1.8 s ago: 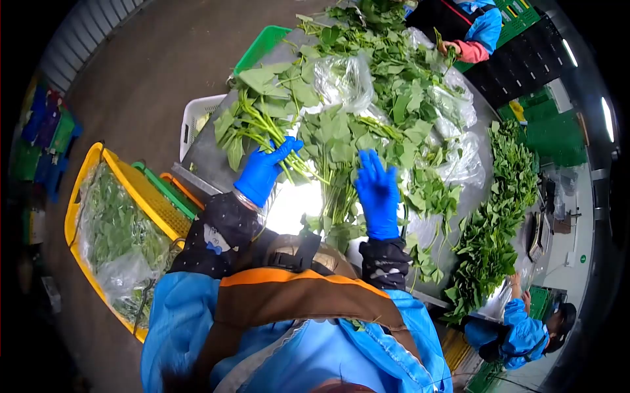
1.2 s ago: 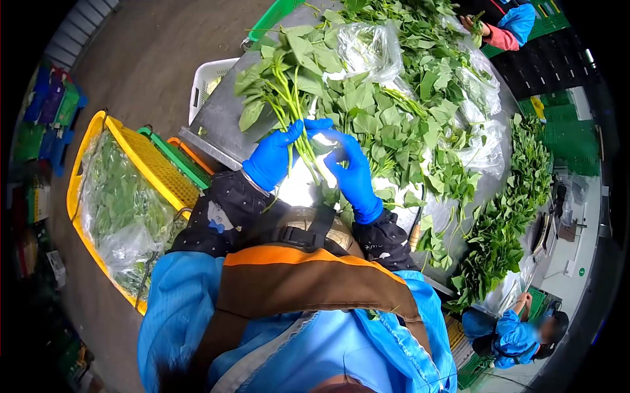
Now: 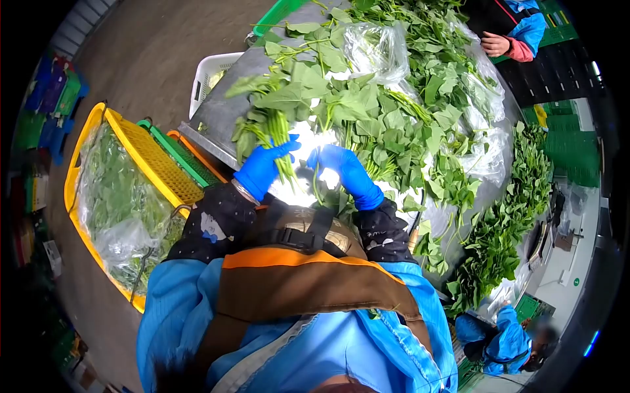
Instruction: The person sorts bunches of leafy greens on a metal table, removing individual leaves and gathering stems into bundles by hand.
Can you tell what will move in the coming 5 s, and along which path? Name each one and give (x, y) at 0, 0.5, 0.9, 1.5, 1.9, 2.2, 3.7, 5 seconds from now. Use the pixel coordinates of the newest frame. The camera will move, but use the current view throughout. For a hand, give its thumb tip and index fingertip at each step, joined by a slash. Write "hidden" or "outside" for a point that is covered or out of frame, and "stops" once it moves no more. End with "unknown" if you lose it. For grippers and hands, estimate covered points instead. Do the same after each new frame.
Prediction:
bunch of leafy green stems: (276, 116) (293, 109) (292, 108) (249, 72) (238, 69) (263, 89) (293, 123) (288, 99)
left hand: (289, 143)/(293, 138) (319, 143)/(315, 135) (319, 139)/(316, 139) (279, 93)/(277, 93) (267, 88)/(269, 91) (293, 113)/(295, 112) (324, 158)/(332, 158) (318, 129)/(323, 128)
right hand: (322, 154)/(312, 159) (317, 165)/(326, 167) (317, 161)/(326, 165) (329, 164)/(330, 132) (311, 182)/(307, 167) (322, 162)/(310, 157) (378, 162)/(377, 167) (354, 179)/(352, 180)

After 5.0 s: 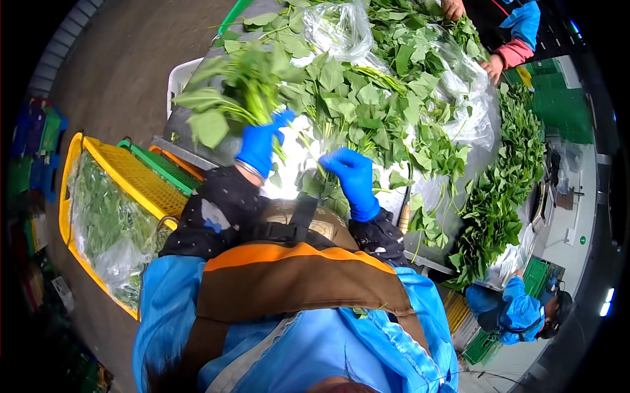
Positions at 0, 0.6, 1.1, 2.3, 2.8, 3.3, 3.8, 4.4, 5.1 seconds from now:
bunch of leafy green stems: (246, 93) (225, 96) (206, 95) (228, 99) (232, 102) (279, 102) (245, 84) (227, 87) (186, 99)
left hand: (281, 117)/(287, 115) (266, 109)/(274, 104) (246, 109)/(251, 106) (251, 118)/(265, 119) (260, 124)/(273, 125) (308, 134)/(313, 141) (280, 108)/(284, 110) (260, 100)/(274, 101) (218, 101)/(231, 91)
right hand: (326, 162)/(324, 163) (293, 153)/(282, 140) (308, 147)/(319, 128) (329, 141)/(336, 141) (357, 137)/(348, 133) (336, 154)/(339, 147) (336, 178)/(334, 171) (304, 178)/(299, 177) (292, 183)/(296, 176)

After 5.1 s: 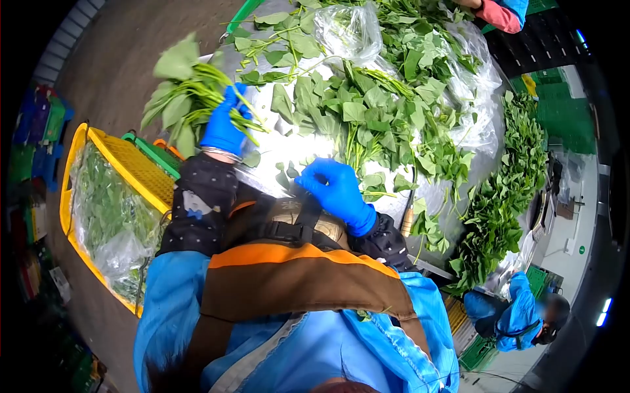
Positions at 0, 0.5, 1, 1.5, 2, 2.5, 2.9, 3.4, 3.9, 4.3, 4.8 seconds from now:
bunch of leafy green stems: (197, 93) (244, 91) (251, 94) (291, 104) (275, 100) (223, 87) (231, 90) (242, 92) (303, 109) (317, 105) (271, 82)
left hand: (229, 97)/(242, 88) (263, 110)/(273, 108) (282, 116)/(291, 111) (323, 145)/(324, 136) (299, 136)/(307, 131) (258, 98)/(265, 97) (267, 110)/(271, 104) (279, 114)/(283, 110) (330, 142)/(334, 144) (328, 151)/(336, 144) (297, 102)/(310, 95)
right hand: (301, 181)/(305, 175) (332, 152)/(342, 154) (362, 134)/(356, 127) (331, 139)/(329, 135) (317, 174)/(314, 173) (331, 150)/(336, 141) (335, 154)/(344, 151) (362, 138)/(353, 136) (334, 161)/(330, 151) (318, 176)/(309, 168) (354, 163)/(355, 151)

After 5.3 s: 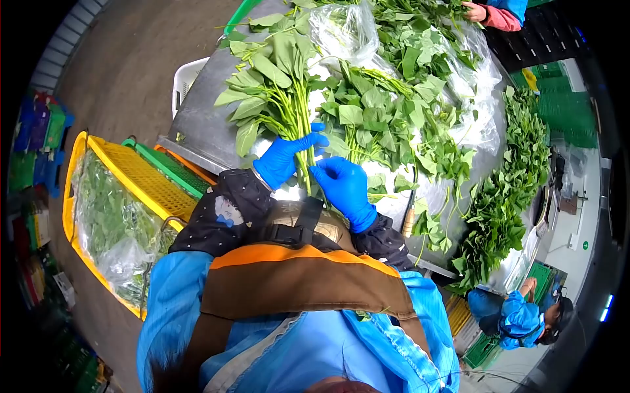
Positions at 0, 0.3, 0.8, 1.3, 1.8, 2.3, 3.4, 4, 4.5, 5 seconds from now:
bunch of leafy green stems: (278, 98) (272, 121) (284, 122) (248, 93) (301, 102) (276, 93) (276, 98) (321, 113) (282, 96) (275, 94)
left hand: (308, 132)/(320, 127) (298, 156)/(305, 158) (310, 172)/(317, 168) (294, 130)/(296, 122) (338, 137)/(340, 140) (316, 123)/(319, 120) (315, 143)/(316, 137) (343, 155)/(347, 143) (313, 123)/(321, 121) (304, 119)/(313, 117)
right hand: (315, 171)/(319, 165) (324, 182)/(321, 179) (361, 165)/(359, 170) (391, 161)/(391, 154) (341, 179)/(350, 158) (338, 173)/(334, 163) (385, 152)/(382, 156) (348, 159)/(358, 138) (338, 194)/(336, 187) (357, 180)/(355, 185)

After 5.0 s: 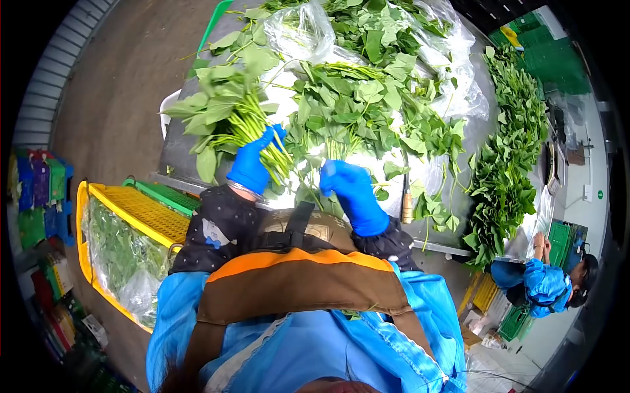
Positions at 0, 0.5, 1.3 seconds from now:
bunch of leafy green stems: (236, 113) (281, 124) (399, 141)
left hand: (268, 130)/(279, 125) (306, 174)/(308, 161) (386, 219)/(395, 202)
right hand: (325, 179)/(324, 183) (313, 168)/(314, 165) (391, 195)/(402, 182)

